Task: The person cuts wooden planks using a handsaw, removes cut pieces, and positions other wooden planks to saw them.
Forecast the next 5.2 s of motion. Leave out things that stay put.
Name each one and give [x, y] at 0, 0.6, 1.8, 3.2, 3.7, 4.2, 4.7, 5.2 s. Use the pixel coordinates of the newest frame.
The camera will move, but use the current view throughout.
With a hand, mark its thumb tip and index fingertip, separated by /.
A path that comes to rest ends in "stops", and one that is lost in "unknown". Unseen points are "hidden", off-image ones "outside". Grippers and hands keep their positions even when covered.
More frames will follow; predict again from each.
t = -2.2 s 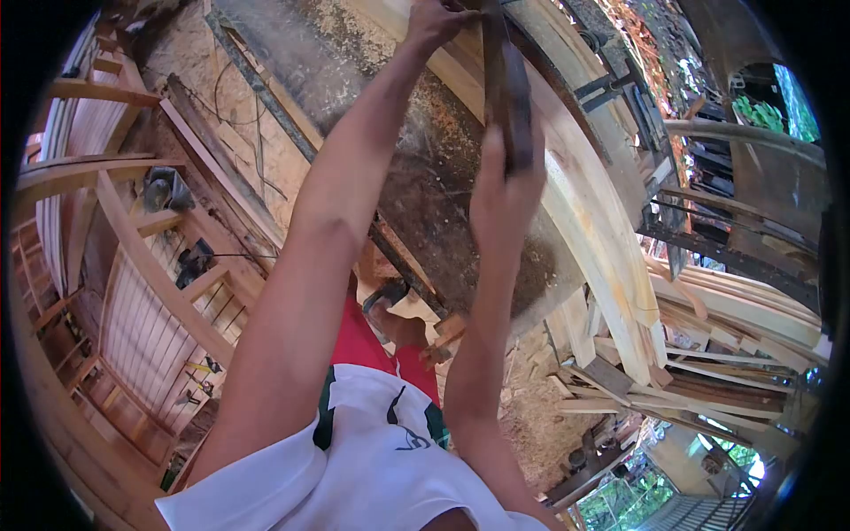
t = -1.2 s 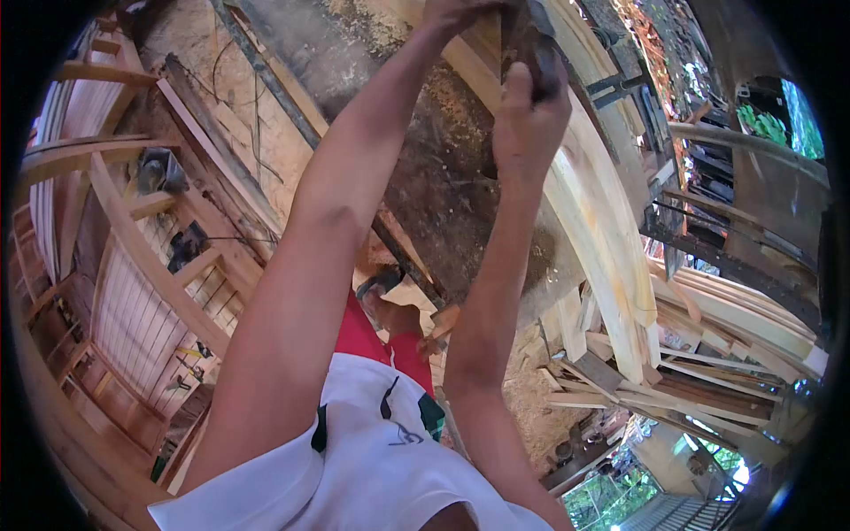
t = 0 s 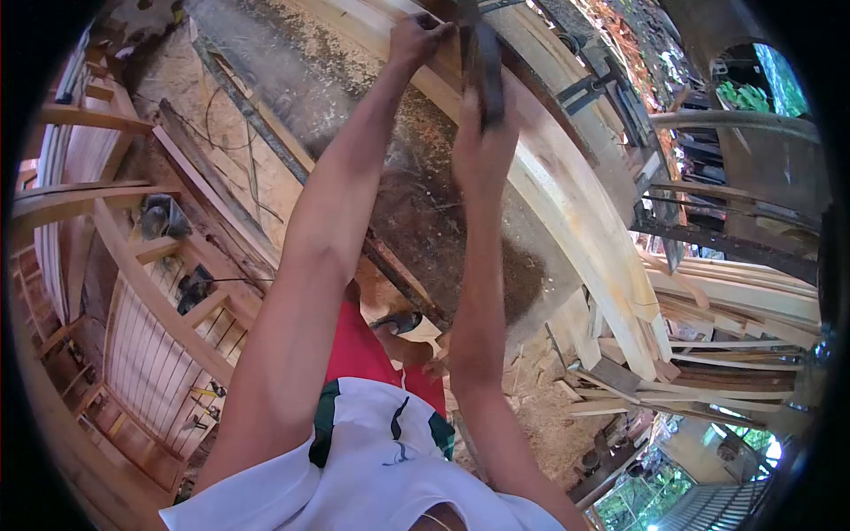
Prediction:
handsaw: [479, 56] [472, 39] [464, 17] [479, 171] [487, 88] [484, 245] [478, 155] [472, 45]
left hand: [455, 28]/[441, 30] [456, 27]/[440, 31] [455, 26]/[440, 26] [455, 27]/[443, 32] [453, 10]/[443, 11] [451, 25]/[440, 28] stops
right hand: [469, 95]/[489, 76] [464, 73]/[490, 53] [466, 57]/[474, 51] [473, 242]/[502, 210] [473, 98]/[486, 81] [476, 345]/[506, 312] [477, 230]/[503, 199] [468, 73]/[482, 64]

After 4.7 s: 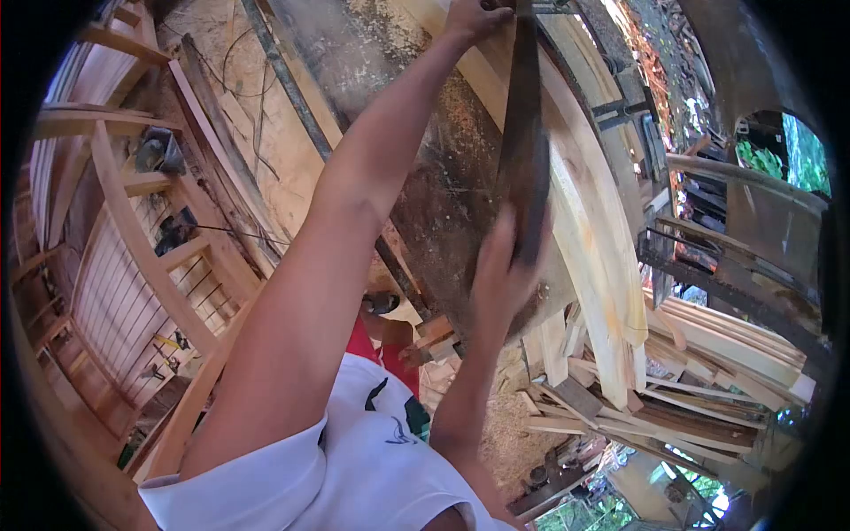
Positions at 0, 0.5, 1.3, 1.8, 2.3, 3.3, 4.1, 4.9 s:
handsaw: [523, 139] [541, 33] [505, 224] [526, 111] [530, 20] [509, 165] [530, 10] [510, 154]
right hand: [507, 216]/[537, 191] [532, 57]/[544, 54] [483, 324]/[520, 292] [507, 176]/[531, 158] [529, 54]/[538, 53] [486, 260]/[519, 239] [522, 62]/[540, 56] [496, 218]/[522, 197]

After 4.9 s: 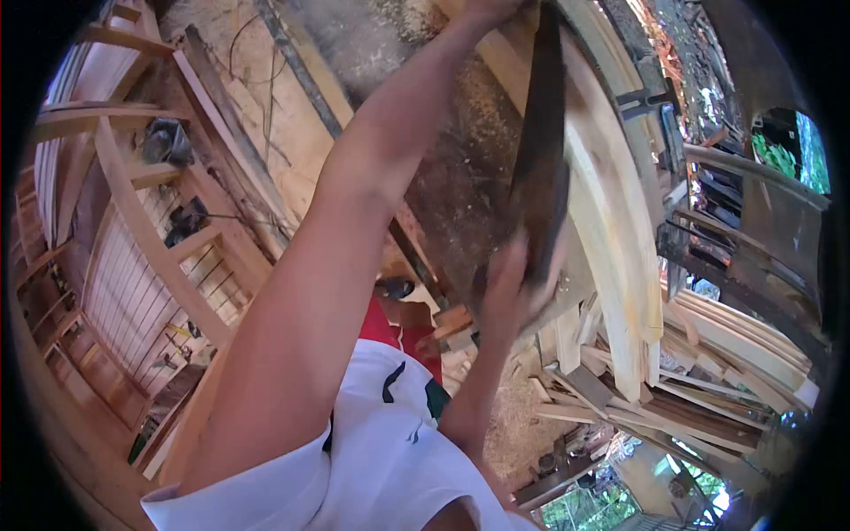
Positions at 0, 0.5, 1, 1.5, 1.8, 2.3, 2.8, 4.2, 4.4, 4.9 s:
handsaw: [541, 146] [565, 20] outside [544, 87] [545, 99] outside [558, 29] [558, 49] [527, 247] [550, 136]
right hand: [526, 213]/[552, 191] [561, 62]/[580, 55] [551, 24]/[562, 27] [531, 168]/[552, 150] [530, 174]/[561, 154] [561, 24]/[576, 25] [552, 83]/[575, 74] [549, 113]/[564, 100] [490, 379]/[518, 353] [534, 230]/[562, 207]

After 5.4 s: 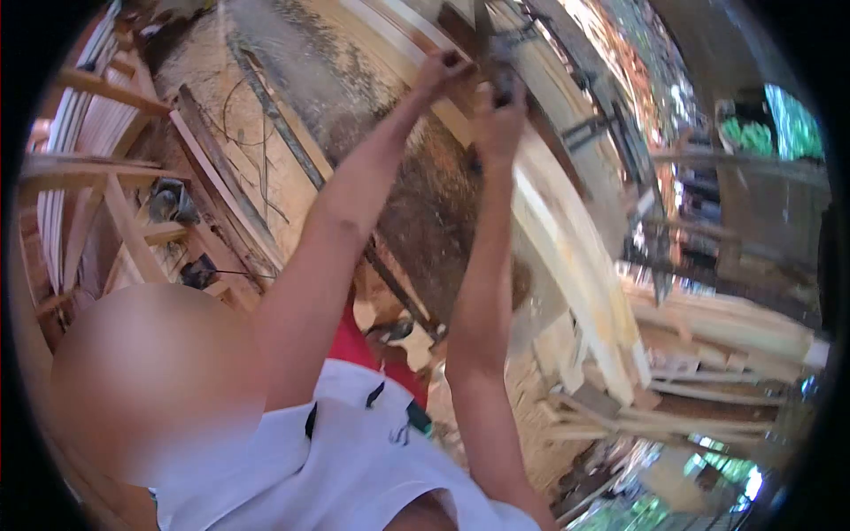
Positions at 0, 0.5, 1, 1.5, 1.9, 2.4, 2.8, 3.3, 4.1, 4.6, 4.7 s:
handsaw: [494, 53] [481, 334] [503, 307] stops
short wooden offcut: hidden [568, 226] [611, 301] [624, 318] [712, 340] [654, 452] [664, 476] [659, 461] [656, 356] [662, 366] [662, 366]
long pale wooden plank: hidden [516, 197] [516, 197] [516, 197] [516, 197] [516, 197] [516, 197] [516, 197] [516, 197] [519, 262] [528, 267]
left hand: [476, 69]/[463, 73] [468, 68]/[462, 62] [561, 308]/[600, 287] [600, 302]/[625, 287] [715, 343]/[731, 317] [663, 458]/[676, 443] [647, 476]/[660, 466] [665, 451]/[676, 443] [655, 376]/[658, 372] [625, 377]/[615, 365] [626, 378]/[612, 365]
right hand: [484, 96]/[502, 85] [498, 431]/[486, 423] [525, 370]/[534, 365] [447, 443]/[443, 441] [456, 482]/[452, 478] [578, 479]/[586, 475] [621, 525]/[634, 525] [666, 474]/[666, 471] [667, 355]/[662, 352] [594, 380]/[589, 374] [604, 389]/[604, 379]

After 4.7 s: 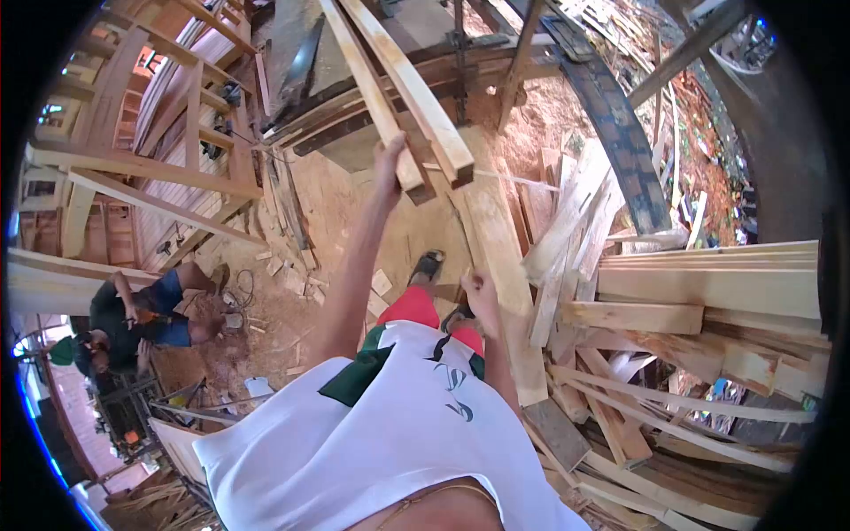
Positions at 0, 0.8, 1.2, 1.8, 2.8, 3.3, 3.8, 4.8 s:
handsaw: [300, 64] [300, 64] [300, 64] [300, 64] [532, 236] [309, 473] [446, 353] [396, 354]
long pale wooden plank: [398, 73] [433, 134] [433, 129] [426, 129] [426, 129] [426, 129] [450, 188] [428, 112]
left hand: [401, 135]/[403, 137] [398, 132]/[382, 133] [335, 118]/[314, 110] [270, 59]/[268, 61] [308, 243]/[339, 263] [398, 402]/[409, 423] [546, 304]/[557, 302] [462, 243]/[494, 245]
right hand: [467, 273]/[478, 265] [489, 279]/[504, 253] [531, 337]/[553, 313] [342, 172]/[351, 167] [321, 337]/[345, 339] [209, 368]/[236, 379] [299, 274]/[314, 293] [259, 242]/[271, 260]

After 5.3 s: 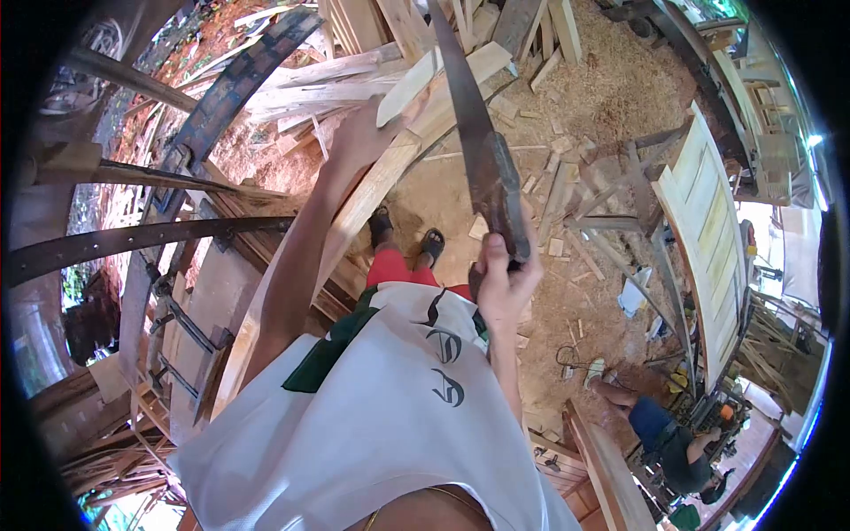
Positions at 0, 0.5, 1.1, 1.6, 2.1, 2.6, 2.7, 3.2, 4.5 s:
handsaw: [481, 146] [529, 144] [512, 158] [517, 233] [613, 239] [624, 296] [617, 301] [576, 326] [421, 269]
long pale wooden plank: [305, 212] [267, 293] [262, 302] [241, 362] [261, 341] [259, 356] [254, 369] [238, 404] [259, 363]
left hand: [406, 119]/[387, 92] [373, 212]/[319, 173] [407, 171]/[408, 134] [361, 236]/[366, 204] [382, 184]/[337, 147] [363, 214]/[341, 181] [349, 240]/[323, 205] [318, 333]/[264, 309] [351, 180]/[346, 167]
right hand: [493, 233]/[512, 205] [552, 225]/[547, 230] [565, 215]/[554, 225] [604, 238]/[586, 246] [639, 272]/[631, 271] [651, 331]/[640, 332] [645, 337]/[637, 337] [627, 327]/[621, 323] [411, 407]/[432, 380]

